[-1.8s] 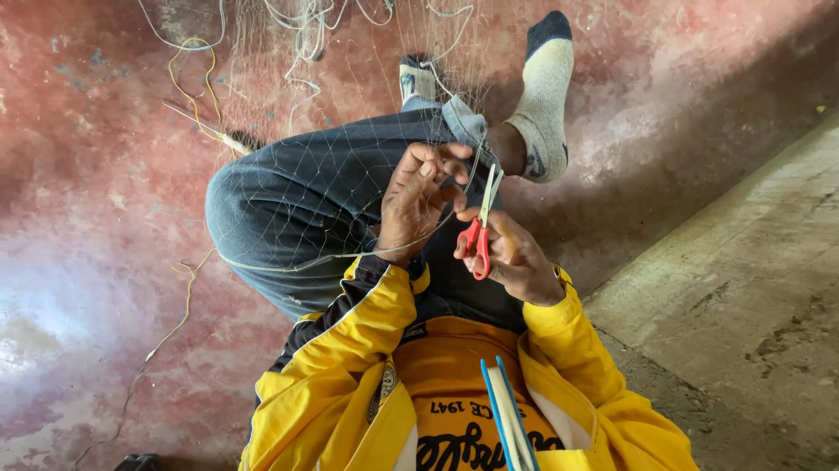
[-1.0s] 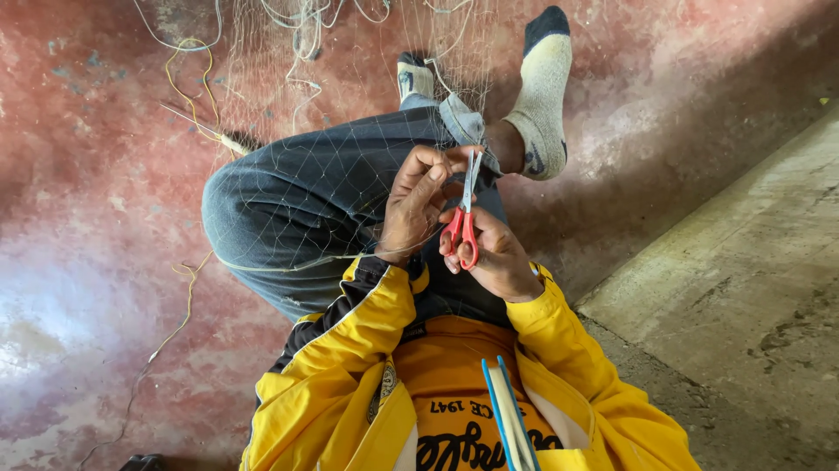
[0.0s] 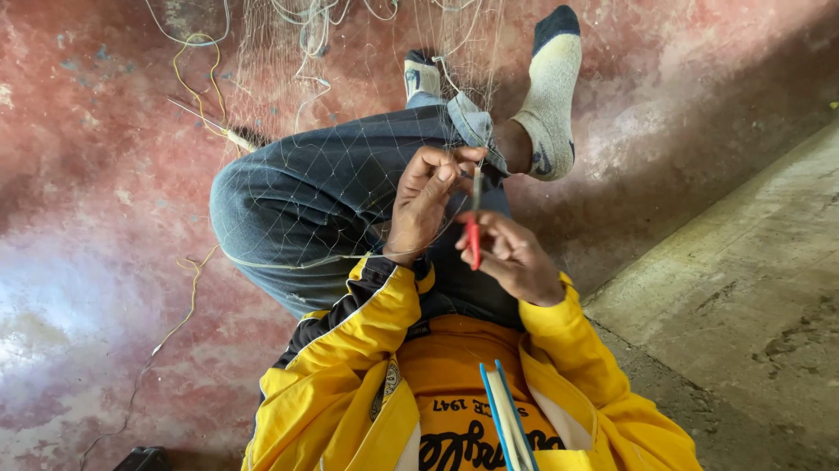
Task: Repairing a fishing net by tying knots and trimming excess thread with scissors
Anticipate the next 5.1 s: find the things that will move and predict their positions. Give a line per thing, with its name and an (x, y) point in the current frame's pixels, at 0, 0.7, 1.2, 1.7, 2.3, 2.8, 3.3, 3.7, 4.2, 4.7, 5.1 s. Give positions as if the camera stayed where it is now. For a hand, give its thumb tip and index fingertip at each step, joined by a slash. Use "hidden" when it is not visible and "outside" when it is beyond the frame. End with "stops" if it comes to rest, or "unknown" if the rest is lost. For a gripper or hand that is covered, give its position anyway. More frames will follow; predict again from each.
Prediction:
red-handled scissors: (475, 222) (529, 171) (534, 162) (529, 164) (536, 169) (533, 168) (528, 165) (546, 160) (532, 192) (522, 190) (515, 191)
left hand: (448, 168)/(454, 171) (459, 181)/(466, 184) (454, 180)/(459, 181) (449, 176)/(456, 182) (449, 172)/(461, 174) (459, 180)/(464, 187) (453, 175)/(458, 182) (448, 172)/(454, 176) (439, 172)/(452, 171) (440, 175)/(452, 177) (441, 176)/(449, 182)
right hand: (461, 257)/(461, 219) (554, 180)/(534, 145) (558, 161)/(537, 143) (552, 148)/(531, 144) (552, 179)/(535, 152) (555, 160)/(534, 148) (550, 151)/(527, 148) (557, 167)/(544, 145) (522, 206)/(529, 176) (510, 204)/(518, 173) (505, 199)/(512, 171)

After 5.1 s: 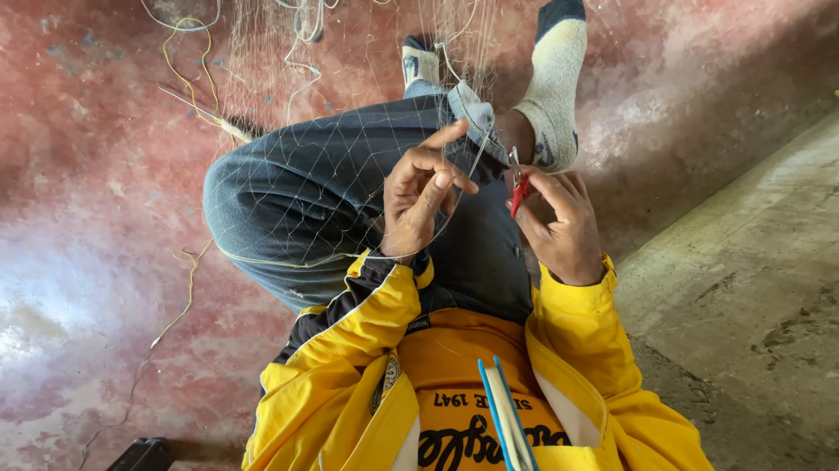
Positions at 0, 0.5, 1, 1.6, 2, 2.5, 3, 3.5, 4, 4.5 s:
red-handled scissors: (519, 186) (511, 170) (511, 158) (515, 156) (515, 152) (508, 159) (586, 139) (684, 256) (676, 299) (629, 281)
fishing net: (362, 152) (366, 152) (363, 154) (366, 155) (365, 157) (364, 156) (386, 162) (462, 189) (509, 201) (476, 184)
left hand: (444, 172)/(452, 178) (438, 174)/(443, 180) (434, 177)/(438, 178) (442, 179)/(444, 183) (446, 179)/(449, 188) (449, 175)/(453, 181) (434, 199)/(443, 204) (393, 232)/(404, 229) (441, 241)/(457, 239) (394, 228)/(414, 221)
right hand: (509, 195)/(517, 166) (518, 180)/(517, 153) (516, 164)/(512, 135) (519, 162)/(519, 132) (527, 154)/(519, 124) (512, 167)/(506, 138) (584, 172)/(571, 123) (662, 298)/(665, 232) (653, 345)/(654, 289) (615, 324)/(606, 268)

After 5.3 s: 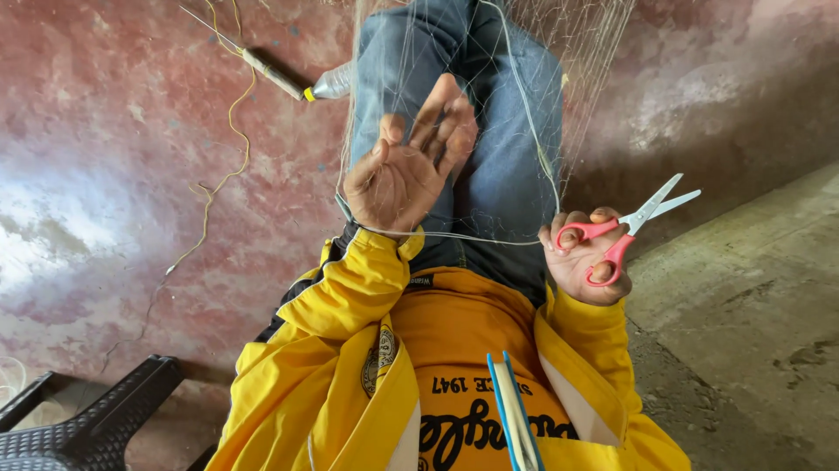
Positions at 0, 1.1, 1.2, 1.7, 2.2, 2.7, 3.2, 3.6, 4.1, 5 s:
red-handled scissors: (624, 228) (608, 179) (600, 187) (556, 209) (556, 215) (562, 207) (556, 200) (546, 217) (550, 209) (552, 203)
fishing net: (461, 115) (458, 124) (450, 128) (462, 143) (471, 143) (473, 145) (466, 143) (464, 143) (471, 136) (482, 139)
left hand: (386, 146)/(394, 147) (444, 182)/(461, 170) (440, 185)/(458, 172) (454, 216)/(475, 198) (456, 217)/(478, 201) (469, 222)/(490, 203) (466, 219)/(488, 196) (445, 215)/(471, 189) (458, 211)/(483, 186) (478, 220)/(501, 193)
right hand: (593, 272)/(596, 222) (573, 208)/(591, 171) (557, 213)/(579, 192) (556, 206)/(569, 184) (556, 214)/(573, 193) (558, 205)/(578, 185) (554, 201)/(563, 184) (525, 225)/(554, 196) (542, 213)/(563, 192) (550, 203)/(569, 183)

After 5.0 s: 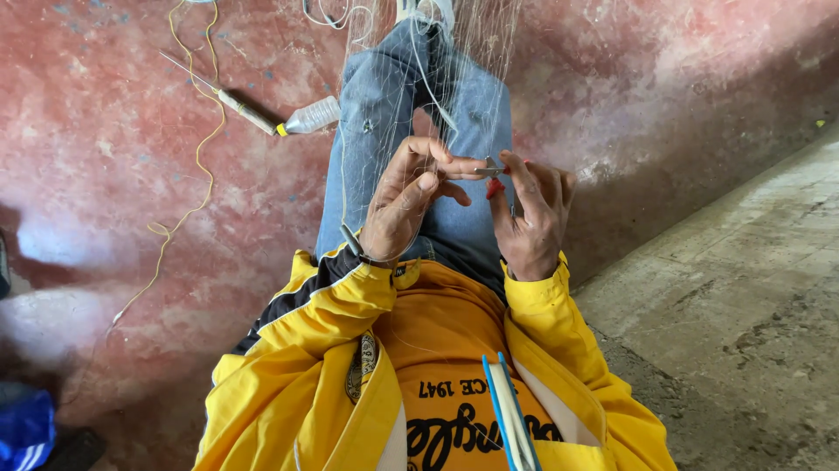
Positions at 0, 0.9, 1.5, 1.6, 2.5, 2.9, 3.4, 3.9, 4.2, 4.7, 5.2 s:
red-handled scissors: (494, 175) (482, 198) (490, 182) (491, 181) (500, 173) (496, 172) (501, 196) (486, 191) (503, 168) (492, 163) (488, 163)
fishing net: (427, 107) (403, 108) (405, 110) (406, 110) (401, 118) (397, 121) (401, 110) (410, 109) (425, 105) (421, 103) (417, 100)
left hand: (429, 177)/(448, 158) (391, 188)/(413, 164) (418, 190)/(441, 168) (417, 188)/(440, 169) (437, 189)/(457, 167) (430, 184)/(450, 163) (391, 176)/(438, 154) (399, 172)/(454, 157) (424, 184)/(479, 163) (427, 185)/(472, 155) (418, 175)/(463, 147)
right hand: (494, 178)/(505, 154) (470, 209)/(485, 180) (490, 180)/(501, 154) (491, 183)/(499, 155) (515, 176)/(501, 149) (511, 177)/(498, 154) (483, 211)/(491, 172) (494, 190)/(498, 158) (505, 167)/(517, 142) (502, 159)/(503, 135) (482, 166)/(491, 143)

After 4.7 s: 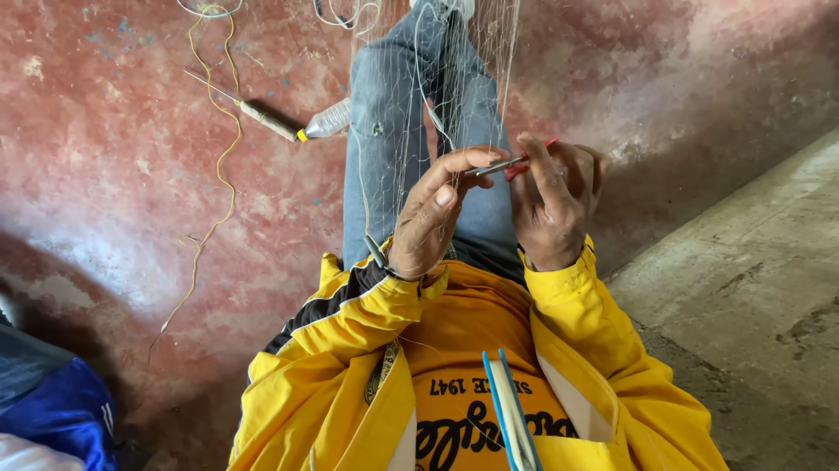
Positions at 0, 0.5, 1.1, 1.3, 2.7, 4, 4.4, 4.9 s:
red-handled scissors: (513, 164) (509, 163) (507, 164) (508, 163) (670, 107) (639, 110) (605, 111) (591, 169)
fishing net: (435, 110) (431, 107) (438, 107) (434, 109) (465, 42) (487, 5) outside (468, 21)
left hand: (446, 193)/(491, 158) (436, 183)/(481, 149) (446, 185)/(490, 148) (447, 184)/(488, 148) (341, 92)/(417, 68) (391, 58)/(404, 57) (393, 72)/(416, 85) (391, 106)/(418, 125)
right hand: (523, 158)/(523, 135) (502, 166)/(510, 143) (507, 166)/(519, 135) (506, 163)/(516, 138) (663, 151)/(656, 89) (627, 154)/(615, 98) (604, 150)/(574, 108) (584, 215)/(554, 164)

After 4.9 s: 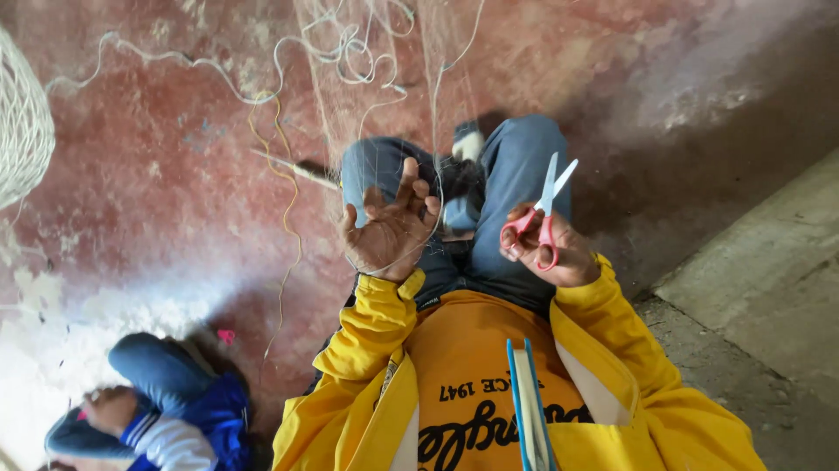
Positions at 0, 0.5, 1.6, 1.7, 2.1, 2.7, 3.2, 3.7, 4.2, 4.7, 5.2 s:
red-handled scissors: (541, 216) (533, 223) (446, 251) (445, 238) (459, 225) (451, 230) (452, 249) (441, 278) (436, 262) (446, 258) (451, 255)
fishing net: (396, 131) (365, 155) (335, 202) (334, 202) (341, 201) (336, 210) (331, 214) (337, 210) (339, 208) (333, 213) (330, 214)
left hand: (349, 209)/(372, 218) (339, 216)/(361, 223) (336, 250)/(363, 222) (340, 255)/(373, 222) (356, 262)/(386, 220) (370, 267)/(394, 225) (375, 268)/(383, 224) (375, 271)/(387, 228) (386, 273)/(393, 230) (386, 278)/(393, 235) (382, 278)/(392, 238)
right hand: (538, 259)/(510, 214) (527, 270)/(505, 223) (440, 253)/(435, 231) (449, 235)/(438, 219) (465, 224)/(458, 206) (456, 225)/(448, 210) (441, 262)/(440, 230) (442, 320)/(424, 283) (433, 303)/(424, 267) (445, 295)/(438, 258) (453, 291)/(445, 258)

